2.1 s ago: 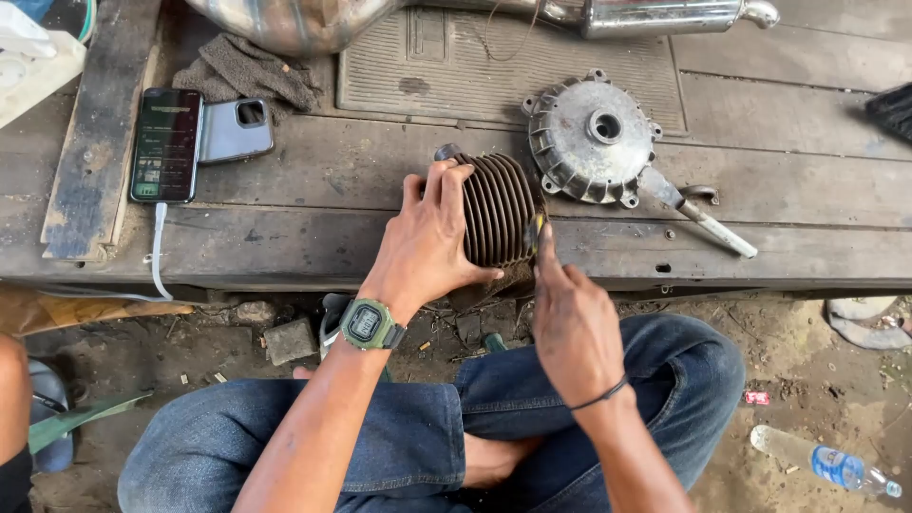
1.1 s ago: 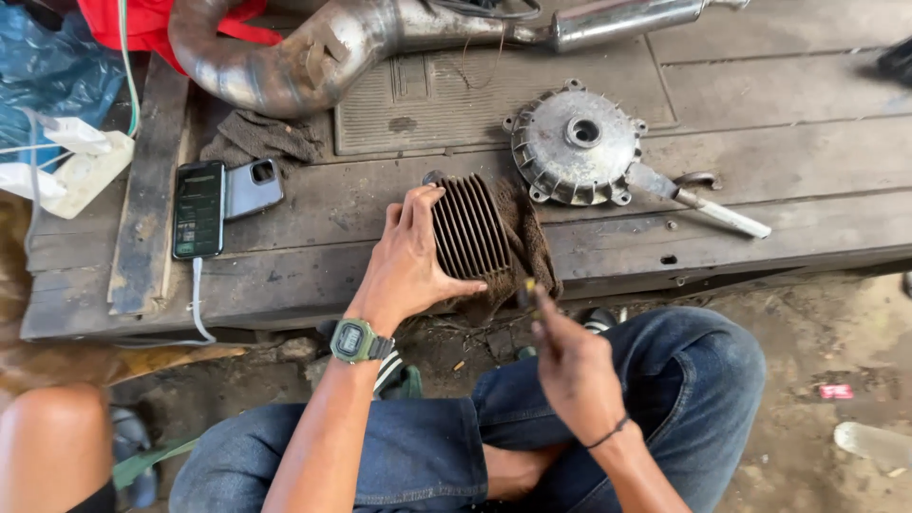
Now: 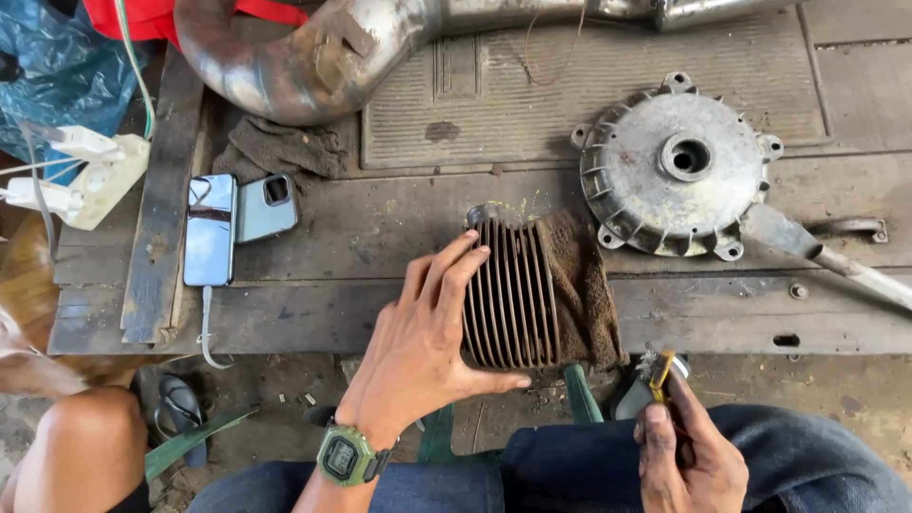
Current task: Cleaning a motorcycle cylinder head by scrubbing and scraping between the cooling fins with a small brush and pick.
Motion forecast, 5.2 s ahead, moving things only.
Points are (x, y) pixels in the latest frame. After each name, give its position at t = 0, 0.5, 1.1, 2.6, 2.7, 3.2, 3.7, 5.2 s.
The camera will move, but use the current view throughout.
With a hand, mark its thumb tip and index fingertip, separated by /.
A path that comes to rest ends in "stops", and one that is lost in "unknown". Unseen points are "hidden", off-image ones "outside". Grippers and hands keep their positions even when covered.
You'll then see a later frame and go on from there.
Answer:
small yellow wire brush: (660, 379) (673, 386) (675, 386) (489, 307) (489, 342) (509, 373) (536, 335) (552, 370)
left hand: (528, 379)/(486, 250) (531, 376)/(498, 255) (494, 314)/(489, 255) (459, 283)/(455, 277) (457, 280)/(455, 275) (454, 284)/(451, 276) (460, 294)/(453, 287) (459, 311)/(447, 295)
right hand: (656, 405)/(671, 365) (659, 413)/(686, 364) (664, 416)/(692, 364) (533, 394)/(507, 323) (529, 434)/(506, 350) (534, 449)/(520, 379) (548, 405)/(543, 345) (534, 420)/(548, 369)

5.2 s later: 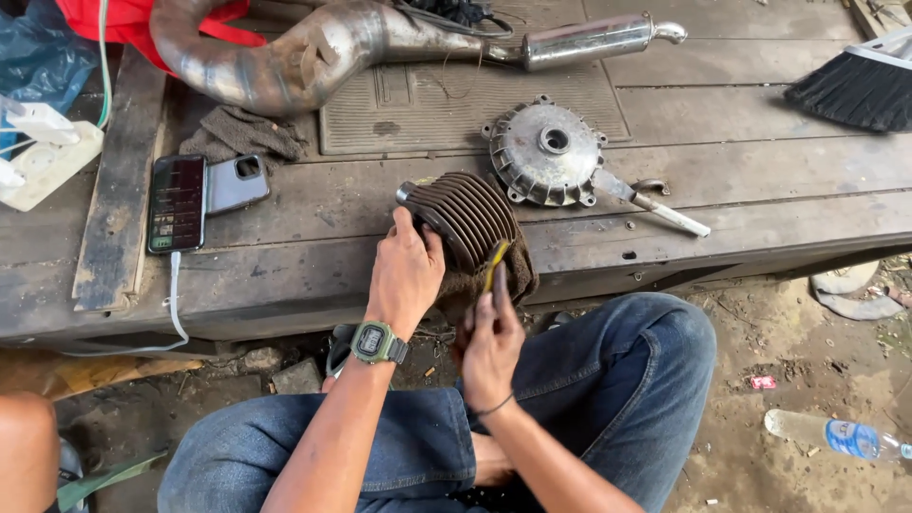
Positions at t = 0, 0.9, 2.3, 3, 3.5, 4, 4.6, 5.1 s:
small yellow wire brush: (496, 262) (481, 277) (510, 227) (514, 219) (488, 253) (493, 232) (535, 197) (487, 221)
right hand: (488, 297)/(493, 267) (484, 314)/(488, 280) (510, 257)/(515, 228) (519, 249)/(524, 218) (489, 289)/(491, 257) (519, 232)/(521, 235) (547, 189)/(570, 198) (489, 210)/(509, 218)

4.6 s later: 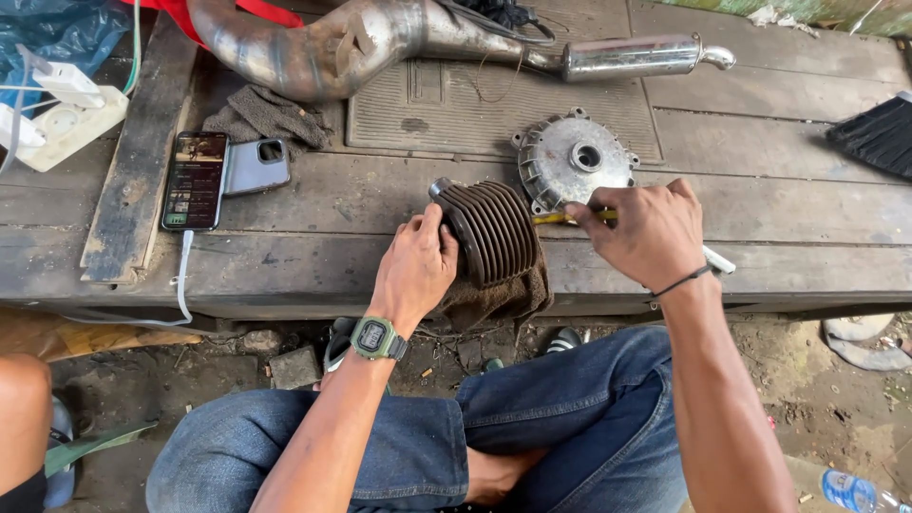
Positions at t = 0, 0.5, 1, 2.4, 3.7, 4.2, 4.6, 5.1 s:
dark finned engine cylinder: (487, 232) (489, 238) (493, 245) (504, 262) (473, 216) stops
small yellow wire brush: (563, 218) (510, 237) (533, 245) (545, 205) (517, 220) (533, 209) (531, 221) (553, 243)
left hand: (444, 232)/(441, 229) (446, 243)/(445, 239) (458, 256)/(447, 253) (473, 282)/(458, 269) (488, 254)/(448, 163) (487, 273)/(457, 153) (517, 208)/(462, 148) (502, 186)/(474, 139)
right hand: (577, 211)/(599, 222) (514, 226)/(534, 236) (538, 234)/(558, 246) (557, 209)/(552, 247) (513, 232)/(505, 250) (526, 230)/(509, 247) (523, 245)/(510, 251) (555, 278)/(557, 251)

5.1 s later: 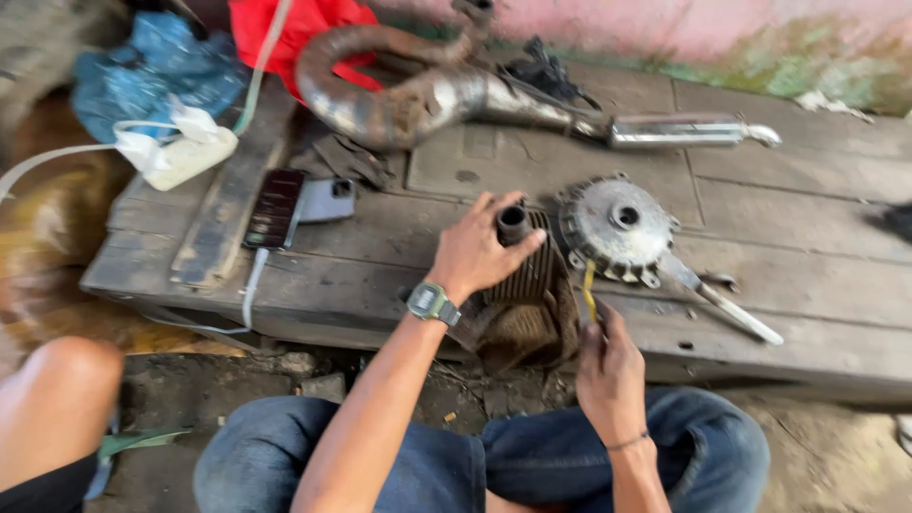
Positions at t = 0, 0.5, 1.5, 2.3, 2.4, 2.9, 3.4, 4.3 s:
small yellow wire brush: (589, 294) (553, 283) (549, 304) (546, 305) (548, 289) (545, 264) (544, 264) (544, 291)
right hand: (588, 327)/(592, 302) (560, 334)/(556, 293) (561, 355)/(554, 311) (546, 353)/(547, 314) (547, 335)/(549, 298) (540, 308)/(546, 274) (541, 311)/(547, 279) (536, 336)/(545, 303)

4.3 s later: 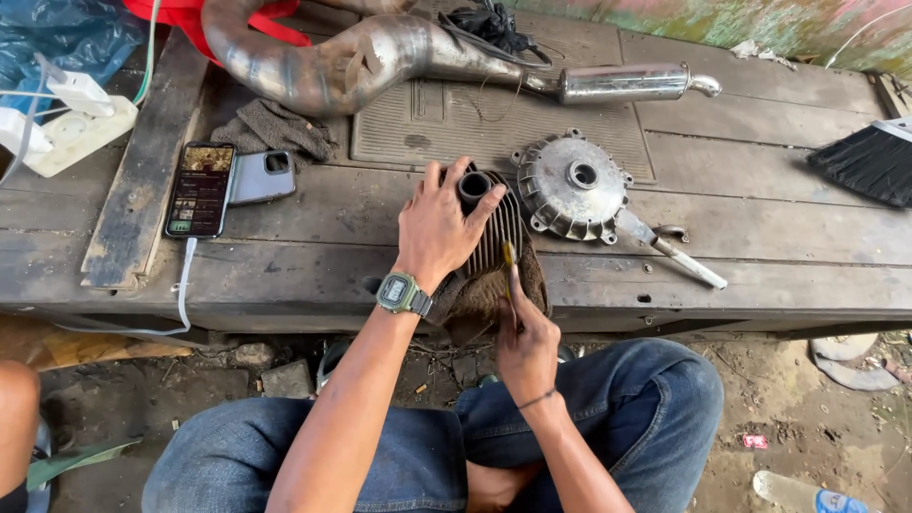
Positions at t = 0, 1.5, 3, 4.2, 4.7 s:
small yellow wire brush: (509, 258) (511, 237) (520, 254) (519, 221) (519, 234)
right hand: (504, 304)/(511, 270) (510, 275)/(513, 241) (524, 282)/(516, 248) (530, 263)/(523, 230) (524, 279)/(518, 248)

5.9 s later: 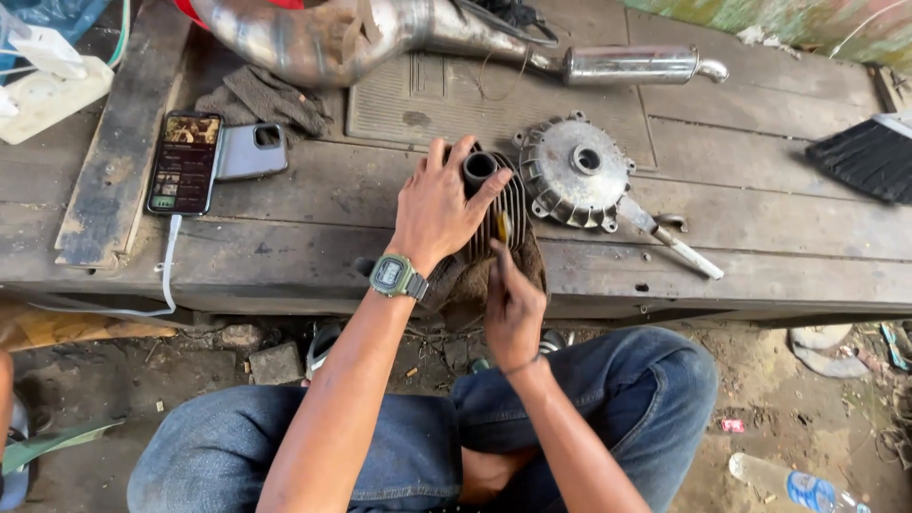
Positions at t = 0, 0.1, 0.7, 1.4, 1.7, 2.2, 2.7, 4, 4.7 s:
small yellow wire brush: (502, 232) (500, 270) (503, 229) (501, 234) (498, 202) (500, 219) (501, 245) (500, 242) (505, 215)
right hand: (495, 271)/(494, 242) (498, 302)/(496, 273) (504, 258)/(503, 232) (501, 269)/(506, 241) (501, 239)/(507, 210) (503, 254)/(508, 225) (501, 280)/(508, 249) (497, 276)/(507, 246) (508, 249)/(514, 220)

